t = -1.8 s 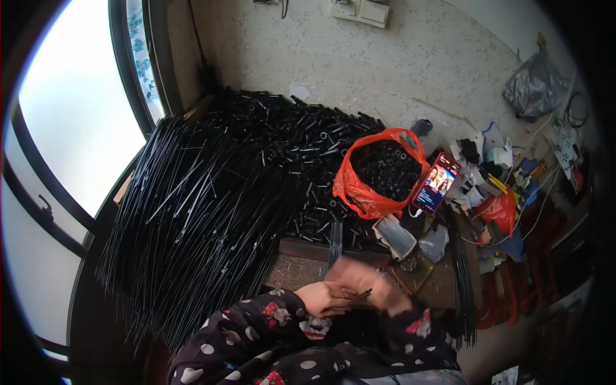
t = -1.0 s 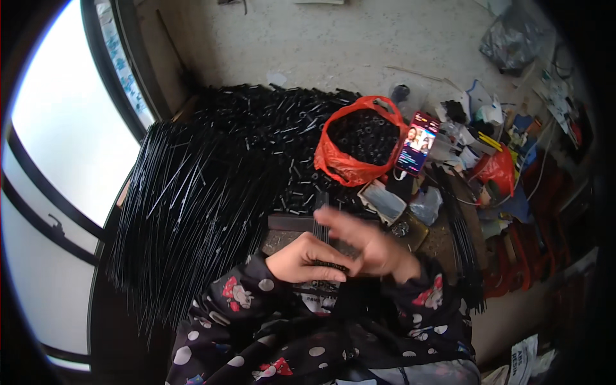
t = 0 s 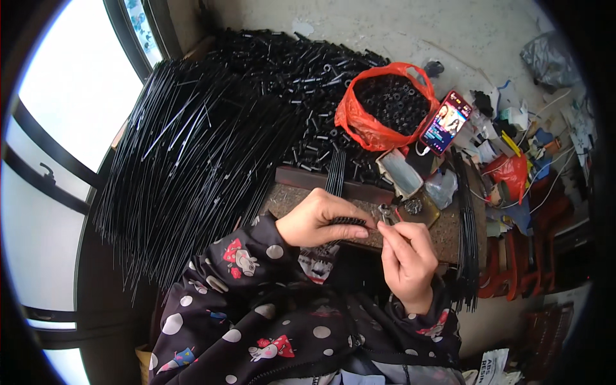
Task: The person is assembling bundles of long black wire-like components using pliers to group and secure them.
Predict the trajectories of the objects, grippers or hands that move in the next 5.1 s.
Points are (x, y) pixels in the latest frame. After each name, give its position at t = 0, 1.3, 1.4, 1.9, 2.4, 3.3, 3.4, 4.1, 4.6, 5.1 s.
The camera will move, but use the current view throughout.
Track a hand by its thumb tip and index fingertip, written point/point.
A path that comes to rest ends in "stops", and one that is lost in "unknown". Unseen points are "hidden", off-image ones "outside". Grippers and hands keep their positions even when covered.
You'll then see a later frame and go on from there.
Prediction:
bundle of black metal ribs: (334, 200) (330, 205) (333, 213) (317, 250) (321, 237) stops
thin silver tie wire: (376, 226) (343, 216) (343, 225) hidden hidden (297, 303) (297, 304) (304, 306) (307, 306) hidden
thin silver tie wire: hidden hidden hidden hidden (383, 168) (341, 182) (340, 182) (339, 181) (339, 179) (351, 186)
left hand: (364, 236)/(369, 224) (362, 252)/(367, 231) (346, 252)/(355, 215) (315, 260)/(335, 223) (313, 254)/(331, 227) (316, 260)/(332, 227) (316, 262)/(331, 227) (315, 263)/(333, 226) (318, 268)/(333, 227) unknown
right hand: (390, 239)/(385, 225) (367, 236)/(360, 221) (370, 237)/(361, 224) (373, 191)/(371, 188) (388, 174)/(388, 176) (357, 185)/(354, 181) (357, 185)/(353, 181) (352, 181)/(349, 178) (348, 179)/(349, 177) (365, 189)/(362, 185)

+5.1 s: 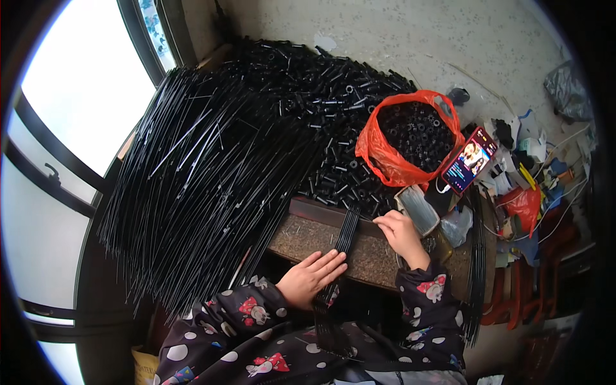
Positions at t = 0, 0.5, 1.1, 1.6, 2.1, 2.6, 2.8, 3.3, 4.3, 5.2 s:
bundle of black metal ribs: (333, 275) (334, 273) (330, 283) (330, 282) (332, 284) (335, 286) (333, 297) (402, 317) (349, 297) (346, 303)
thin silver tie wire: (366, 220) (413, 211) (356, 216) (354, 217) (365, 219) hidden hidden hidden hidden hidden
right hand: (380, 225)/(378, 221) (417, 214)/(420, 210) (375, 222)/(373, 218) (374, 223)/(370, 218) (388, 224)/(385, 222) (369, 326)/(342, 267) (347, 339)/(329, 326) (466, 372)/(482, 320) (356, 277)/(346, 265) (352, 268)/(349, 262)

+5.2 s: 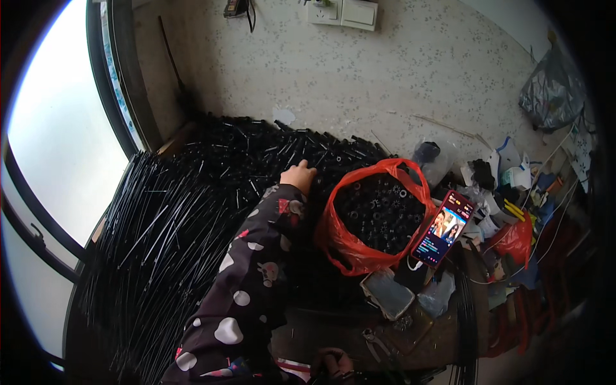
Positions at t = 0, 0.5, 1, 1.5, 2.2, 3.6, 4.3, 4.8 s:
thin silver tie wire: hidden hidden (329, 364) (328, 360) (326, 355) (317, 374) (312, 378) (306, 377)
long black plastic runner: hidden hidden hidden hidden hidden (264, 351) (269, 363) (266, 364)
short black plastic hub: hidden hidden hidden hidden hidden (286, 354) (299, 372) (296, 373)
left hand: (307, 182)/(313, 176) (326, 234)/(331, 218) (291, 192)/(300, 182) (310, 225)/(308, 222) (296, 236)/(292, 231) (287, 363)/(288, 357) (289, 379)/(294, 371) (286, 378)/(290, 370)
right hand: (322, 354)/(319, 348) (322, 363)/(315, 359) (319, 364)/(313, 360) (323, 352)/(320, 349) (326, 359)/(322, 355) (318, 377)/(314, 374) (308, 383)/(315, 378) (303, 383)/(309, 377)

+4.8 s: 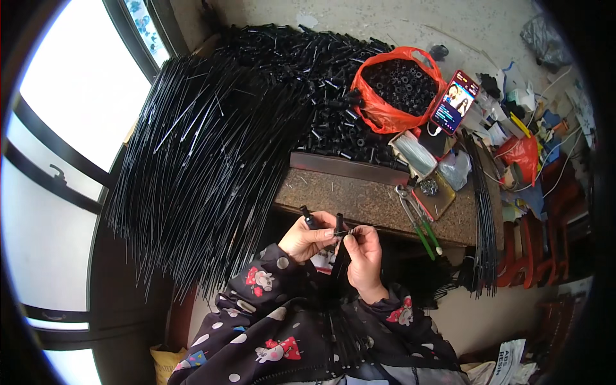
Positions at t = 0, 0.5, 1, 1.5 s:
thin silver tie wire: (349, 231) (352, 232) (362, 235) (356, 230)
long black plastic runner: (309, 218) (311, 241) (328, 233) (323, 230)
left hand: (330, 232)/(333, 224) (340, 245)/(341, 223) (348, 238)/(344, 224) (343, 238)/(343, 229)

